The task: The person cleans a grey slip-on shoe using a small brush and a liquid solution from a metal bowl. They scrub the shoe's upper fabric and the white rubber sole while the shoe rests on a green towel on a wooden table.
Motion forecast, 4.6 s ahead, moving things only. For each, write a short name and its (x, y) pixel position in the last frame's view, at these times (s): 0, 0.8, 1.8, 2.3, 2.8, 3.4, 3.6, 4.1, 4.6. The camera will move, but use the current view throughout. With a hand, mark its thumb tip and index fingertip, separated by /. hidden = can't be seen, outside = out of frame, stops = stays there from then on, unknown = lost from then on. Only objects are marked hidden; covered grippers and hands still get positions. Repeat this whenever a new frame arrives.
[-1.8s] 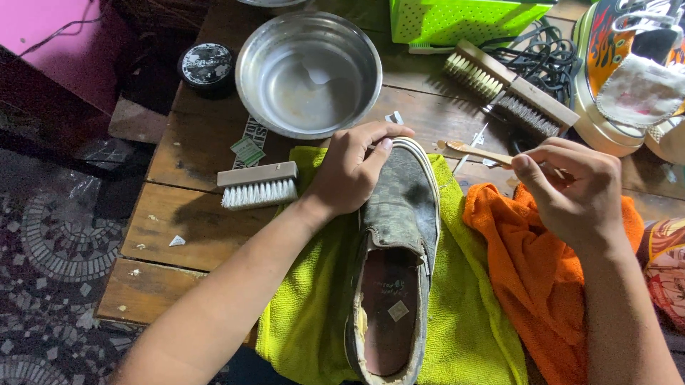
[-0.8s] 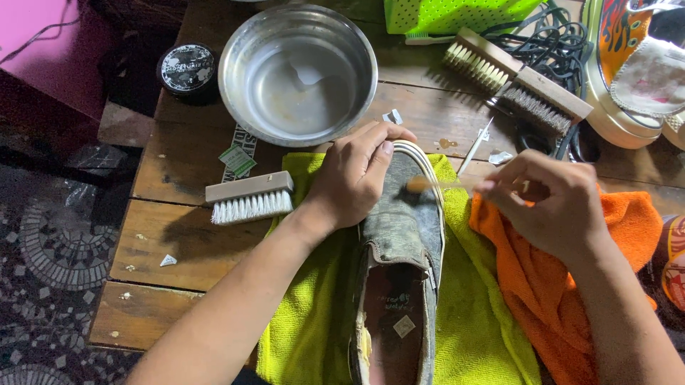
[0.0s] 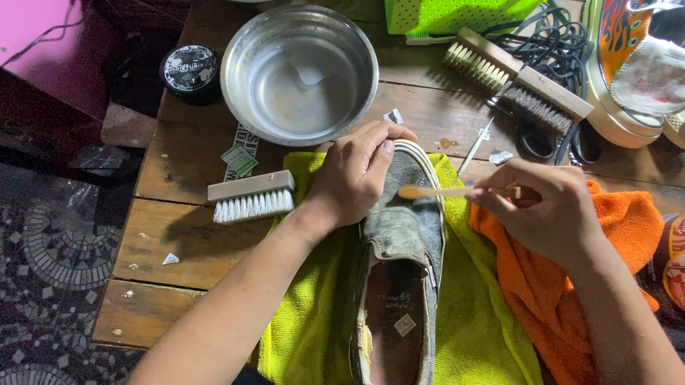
wooden toothbrush: (458, 192) (454, 184) (437, 194) (433, 182) (456, 161) (457, 160) (438, 182) (434, 197) (478, 168)
left hand: (390, 143)/(410, 147) (393, 144)/(416, 137) (385, 139)/(414, 130) (368, 134)/(413, 129) (368, 137)/(414, 127) (374, 137)/(413, 132) stops
right hand: (474, 186)/(492, 198) (473, 188)/(478, 194) (470, 191)/(465, 199) (452, 194)/(464, 194) (466, 176)/(476, 184) (474, 173)/(476, 184) (463, 184)/(470, 191) (458, 192)/(468, 201) (491, 178)/(508, 186)

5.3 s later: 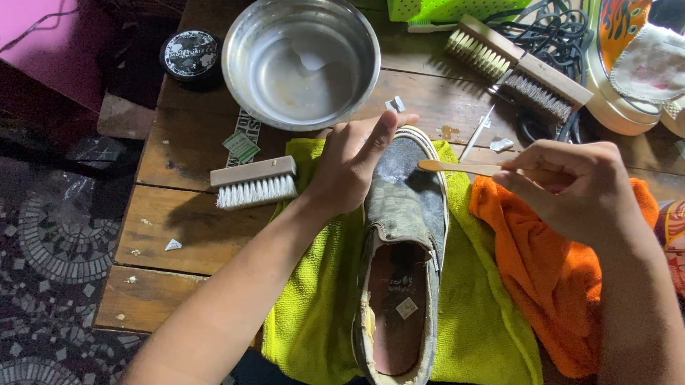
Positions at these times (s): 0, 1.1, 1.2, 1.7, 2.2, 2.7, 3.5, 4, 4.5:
wooden toothbrush: (478, 169) (475, 187) (452, 175) (447, 176) (461, 179) (474, 195) (470, 200) (440, 196) (445, 169)
left hand: (386, 119)/(420, 120) (391, 123)/(420, 125) (392, 123)/(419, 125) (391, 121)/(418, 119) (397, 132)/(421, 105) (396, 132)/(427, 110) (397, 134)/(428, 113) (398, 133)/(428, 114) (394, 129)/(425, 116)
right hand: (495, 172)/(503, 174) (485, 190)/(493, 193) (470, 181)/(482, 186) (468, 183)/(476, 189) (483, 196)/(492, 200) (490, 202)/(507, 217) (488, 211)/(499, 223) (451, 201)/(467, 203) (454, 183)/(470, 186)

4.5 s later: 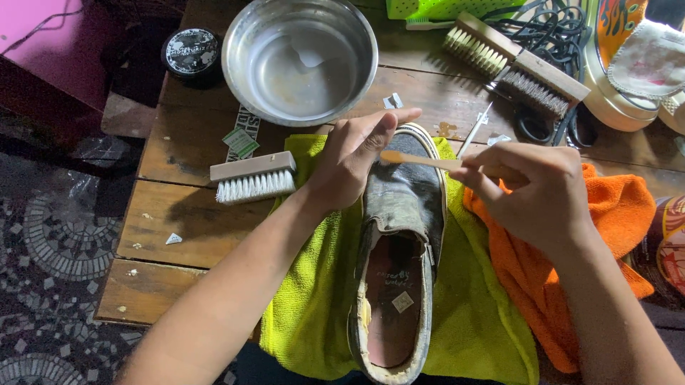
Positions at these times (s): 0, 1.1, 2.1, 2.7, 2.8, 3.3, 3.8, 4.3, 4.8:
wooden toothbrush: (441, 164) (427, 189) (444, 161) (452, 169) (457, 186) (460, 193) (460, 201) (463, 189) (464, 194)
right hand: (451, 177)/(466, 180) (445, 186)/(453, 188) (456, 169)/(474, 181) (468, 181)/(483, 186) (470, 190)/(484, 194) (476, 196)/(482, 203) (476, 212)/(481, 217) (482, 206)/(491, 213) (480, 206)/(490, 213)

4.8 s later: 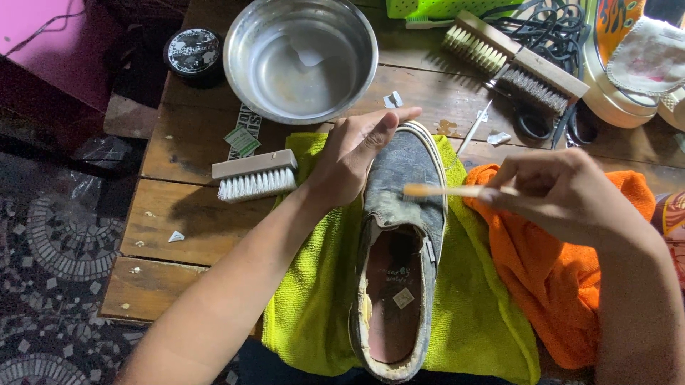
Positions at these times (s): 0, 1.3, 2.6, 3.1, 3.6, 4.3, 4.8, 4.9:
wooden toothbrush: (464, 191) (460, 209) (427, 197) (468, 179) (462, 182) (473, 191) (487, 170) (479, 207)
right hand: (481, 202)/(491, 210) (481, 218)/(492, 226) (450, 201)/(456, 201) (477, 190)/(491, 191) (480, 195)/(492, 202) (491, 195)/(499, 198) (501, 188)/(513, 195) (498, 207)/(502, 210)

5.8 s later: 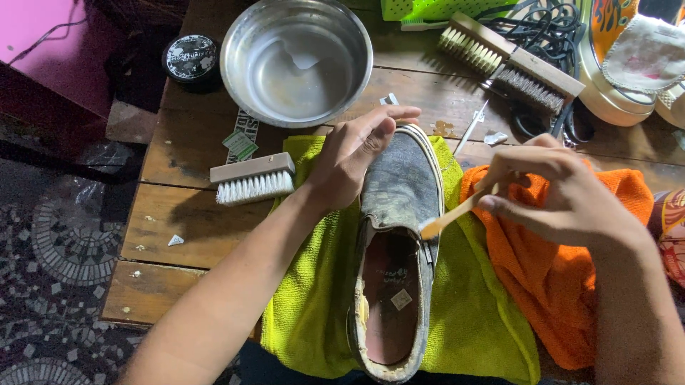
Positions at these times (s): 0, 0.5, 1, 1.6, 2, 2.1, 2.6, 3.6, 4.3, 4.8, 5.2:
wooden toothbrush: (467, 205) (466, 197) (459, 190) (440, 199) (427, 191) (438, 168) (442, 153) (428, 183) (427, 189) (455, 181) (456, 179)
left hand: (384, 131)/(419, 114) (387, 130)/(420, 117) (389, 128)/(420, 119) (380, 125)/(421, 121) (377, 126)/(418, 119) (378, 127)/(418, 117) (364, 120)/(418, 104) (367, 121)/(417, 106) (367, 121)/(419, 107) (372, 117)/(418, 108) (373, 118)/(417, 108)
right hand: (483, 212)/(481, 200) (468, 199)/(484, 188) (457, 187)/(485, 181) (453, 194)/(465, 196) (455, 183)/(447, 180) (466, 167)/(460, 167) (460, 164)/(457, 161) (452, 176)/(444, 172) (451, 186)/(443, 181) (473, 181)/(466, 179) (476, 177)/(469, 176)

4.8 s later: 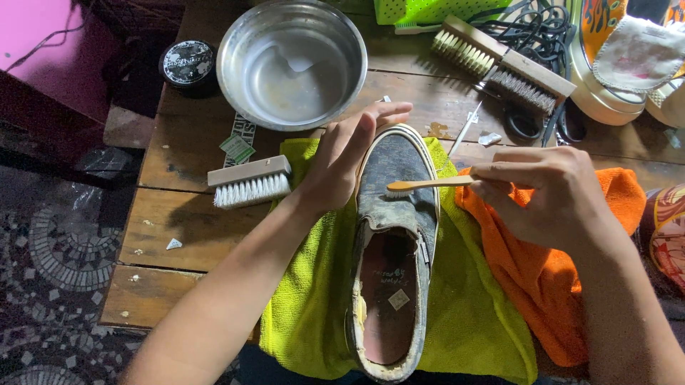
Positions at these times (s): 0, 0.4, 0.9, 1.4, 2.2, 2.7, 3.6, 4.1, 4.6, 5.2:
wooden toothbrush: (449, 182) (451, 180) (426, 180) (457, 175) (449, 176) (433, 185) (452, 206) (434, 206) (482, 211) (396, 84)
left hand: (365, 119)/(412, 110) (366, 120)/(411, 110) (366, 119)/(411, 110) (364, 124)/(409, 111) (367, 123)/(409, 110) (370, 124)/(412, 112) (371, 122)/(412, 111) (371, 122)/(412, 113) (370, 124)/(412, 113) (382, 126)/(410, 119)
right hand: (468, 181)/(460, 180) (471, 177)/(463, 177) (455, 181)/(448, 179) (476, 180)/(468, 176) (465, 184)/(459, 177) (456, 200)/(448, 186) (474, 225)/(460, 218) (459, 223)/(448, 219) (511, 226)/(502, 221) (424, 97)/(414, 84)

